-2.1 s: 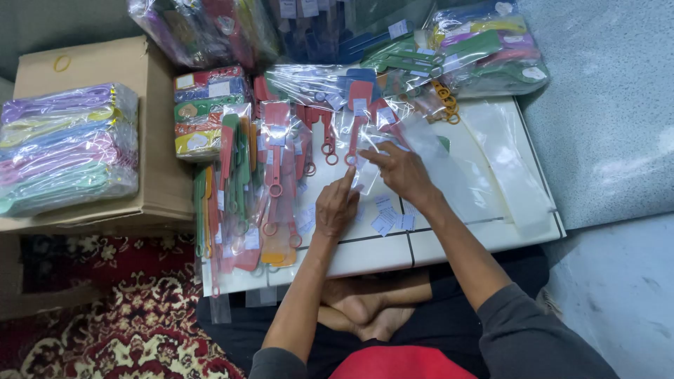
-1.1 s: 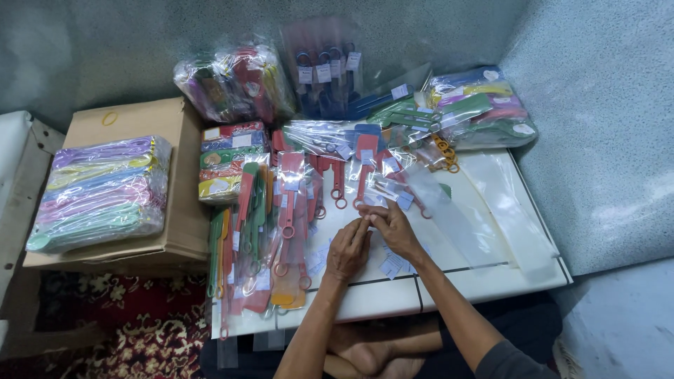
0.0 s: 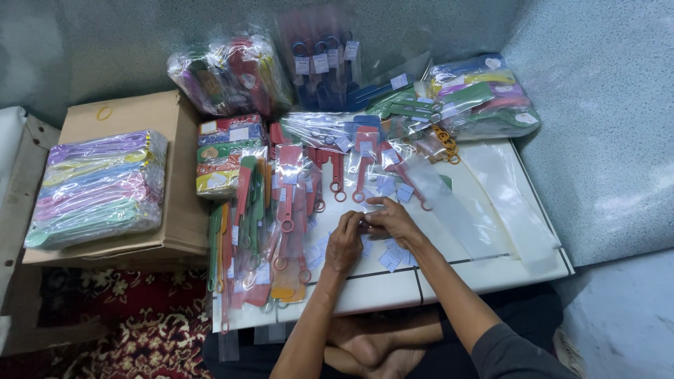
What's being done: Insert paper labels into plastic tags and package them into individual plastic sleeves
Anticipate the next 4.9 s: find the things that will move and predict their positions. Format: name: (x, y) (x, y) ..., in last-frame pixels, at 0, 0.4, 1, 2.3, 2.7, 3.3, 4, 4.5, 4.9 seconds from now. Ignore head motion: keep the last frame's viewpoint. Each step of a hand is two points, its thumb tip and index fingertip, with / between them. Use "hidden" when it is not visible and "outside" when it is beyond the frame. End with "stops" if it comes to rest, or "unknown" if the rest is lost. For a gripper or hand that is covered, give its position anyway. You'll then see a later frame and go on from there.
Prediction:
red plastic spatula-shaped tag with ring end: (337, 168) (337, 168) (337, 168) (336, 180) (359, 205) (363, 198) (368, 210) stops
clear plastic sleeve: (390, 189) (401, 176) (402, 160) (404, 155) stops
left hand: (358, 223)/(364, 213) (358, 218)/(360, 210) (367, 218)/(360, 207) (331, 213)/(329, 206) (349, 222)/(342, 210) (356, 210)/(356, 199) (360, 221)/(360, 201) (363, 223)/(362, 201) (375, 224)/(364, 201)
right hand: (364, 218)/(367, 202) (381, 199)/(385, 194) (384, 192)/(388, 188) (384, 190)/(388, 187) (388, 189)/(392, 186) (391, 185)/(396, 184) (392, 182)/(396, 184) (393, 184)/(395, 182) (389, 190)/(390, 183)

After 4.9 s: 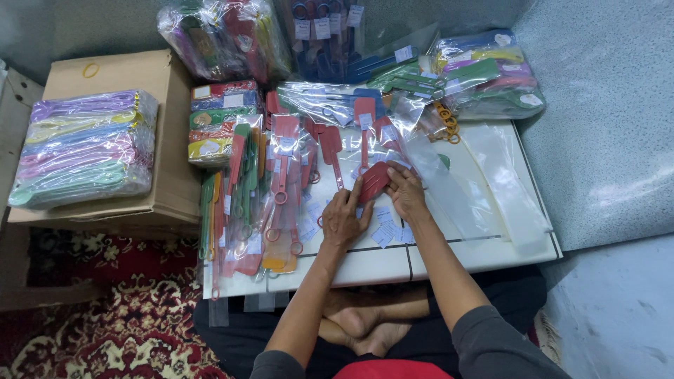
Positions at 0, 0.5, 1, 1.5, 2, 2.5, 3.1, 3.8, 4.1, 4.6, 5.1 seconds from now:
red plastic spatula-shaped tag with ring end: (366, 188) (368, 185) (368, 184) (370, 184) (383, 162) stops
left hand: (371, 200)/(361, 176) (372, 198)/(361, 176) (373, 198)/(361, 177) (373, 197)/(361, 177) (354, 196)/(362, 188) (334, 193)/(340, 183) (332, 192)/(338, 183) (382, 235)/(378, 226) (384, 237)/(374, 223) (367, 232)/(358, 218) (346, 228)/(342, 212)
right hand: (387, 167)/(388, 160) (377, 172)/(382, 172) (381, 170)/(383, 169) (380, 173)/(394, 152) (408, 155)/(411, 155) stops

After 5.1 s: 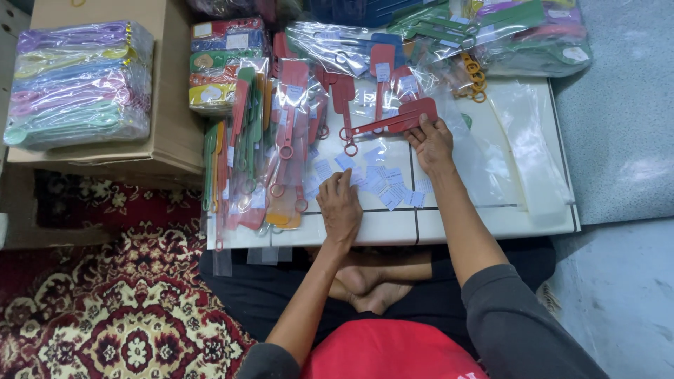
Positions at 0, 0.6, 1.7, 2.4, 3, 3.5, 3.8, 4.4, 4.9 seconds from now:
small white paper label: hidden hidden hidden hidden (357, 162) (385, 133) (382, 129) (397, 129) (397, 127)
left hand: (352, 188)/(349, 171) (359, 180)/(355, 165) (353, 176)/(344, 168) (352, 175)/(343, 168) (364, 156)/(363, 156) (382, 136)/(379, 133) (378, 135)/(374, 131) (388, 131)/(387, 123) (396, 132)/(389, 128)
right hand: (421, 112)/(425, 115) (417, 113)/(420, 115) (415, 114)/(420, 117) (415, 113)/(418, 116) (412, 115)/(415, 118) (409, 115)/(411, 119) (408, 116)/(411, 120) (404, 116)/(406, 120) (401, 119)/(404, 119)

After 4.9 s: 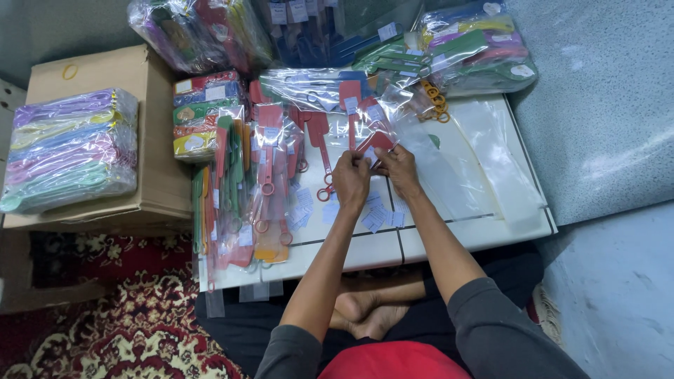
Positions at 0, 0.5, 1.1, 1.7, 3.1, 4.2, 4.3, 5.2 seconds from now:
red plastic spatula-shaped tag with ring end: (363, 158) (363, 161) (363, 162) (364, 160) (364, 164) (364, 171) (366, 169) (377, 140)
clear plastic sleeve: (396, 108) (395, 109) (395, 109) (395, 109) (394, 109) (397, 119) (398, 118) (390, 124)
small white paper label: (370, 155) (351, 161) (357, 163) (361, 163) (372, 150) (382, 150) (384, 147) (377, 146)
left hand: (369, 159)/(363, 157) (348, 168)/(341, 168) (354, 170)/(349, 171) (358, 171)/(350, 161) (366, 159)/(359, 164) (352, 200)/(338, 180) (349, 199)/(341, 185) (349, 170)/(341, 170)
right hand: (372, 147)/(376, 147) (374, 146)/(376, 144) (368, 152)/(376, 146) (369, 153)/(376, 148) (372, 153)/(377, 153) (384, 132)/(375, 125) (387, 129)/(377, 124) (360, 148)/(353, 142)

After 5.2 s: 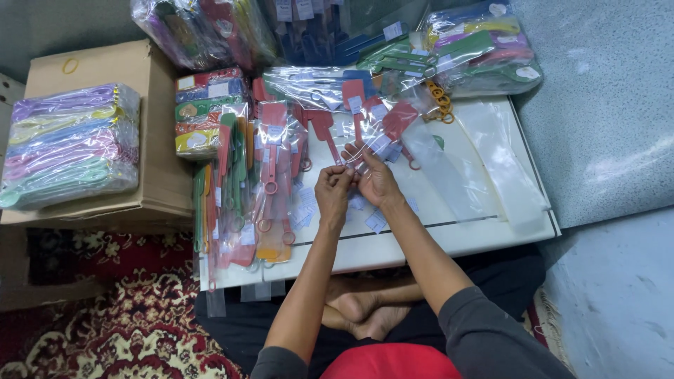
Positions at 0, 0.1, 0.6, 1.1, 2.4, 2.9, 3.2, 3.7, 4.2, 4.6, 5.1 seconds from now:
red plastic spatula-shaped tag with ring end: (381, 139) (383, 144) (393, 148) (393, 147) (392, 147) (388, 144) (388, 139) (389, 137) (394, 126) (378, 126) (368, 130)
clear plastic sleeve: (395, 123) (399, 129) (404, 141) (401, 143) (395, 145) (389, 143) (388, 139) (388, 138) (391, 130) (379, 128) (367, 134)
small white paper label: (381, 145) (380, 148) (385, 151) (379, 153) (371, 156) (372, 154) (372, 145) (374, 145) (377, 140) (369, 137) (359, 143)
left hand: (352, 169)/(345, 169) (348, 166)/(342, 167) (357, 171)/(358, 170) (351, 172)/(361, 162) (361, 174)/(363, 162) (361, 173)/(364, 161) (351, 169)/(343, 172) (344, 169)/(347, 164) (350, 168)/(346, 166) (350, 167)/(350, 162) (336, 170)/(341, 168)
right hand: (364, 147)/(356, 141) (380, 141)/(366, 137) (406, 139)/(378, 137) (396, 142)/(371, 138) (383, 147)/(370, 138) (364, 157)/(367, 148) (367, 152)/(375, 148) (372, 145)/(378, 151) (373, 142)/(379, 142) (361, 148)/(365, 146) (375, 166)/(374, 126)

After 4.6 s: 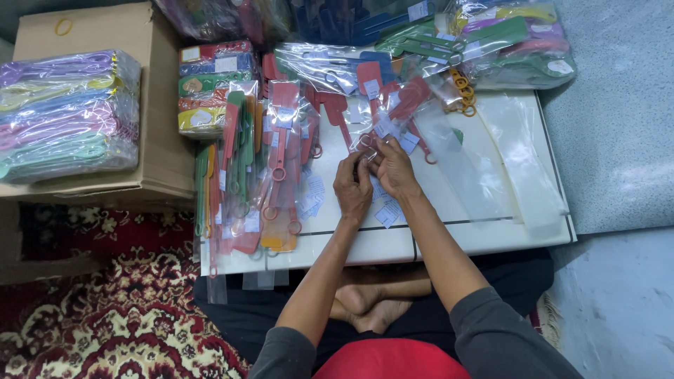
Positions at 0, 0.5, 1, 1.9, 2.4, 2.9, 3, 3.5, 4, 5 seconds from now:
red plastic spatula-shaped tag with ring end: (396, 116) (384, 119) (384, 125) (384, 137) (380, 141) (384, 141) (383, 139) (385, 132) (393, 121) (388, 144)
clear plastic sleeve: (396, 118) (383, 123) (382, 128) (384, 139) (376, 151) (380, 150) (380, 148) (381, 138) (393, 121) (388, 144)
small white paper label: (384, 127) (374, 133) (376, 133) (373, 154) (372, 165) (374, 156) (375, 156) (376, 146) hidden hidden
left hand: (363, 158)/(363, 152) (348, 161)/(353, 158) (352, 165)/(345, 152) (380, 165)/(345, 140) (365, 168)/(351, 155) (373, 154)/(366, 150) (369, 163)/(368, 155) (367, 160)/(354, 132) (365, 127)/(368, 118) (384, 114)/(382, 104)
right hand: (374, 138)/(379, 137) (387, 158)/(391, 115) (383, 138)/(376, 113) (375, 145)/(391, 147) (396, 146)/(374, 140) (395, 148)/(383, 130) (396, 147)/(390, 125) (391, 144)/(397, 129) (385, 147)/(431, 122) (368, 150)/(403, 125)

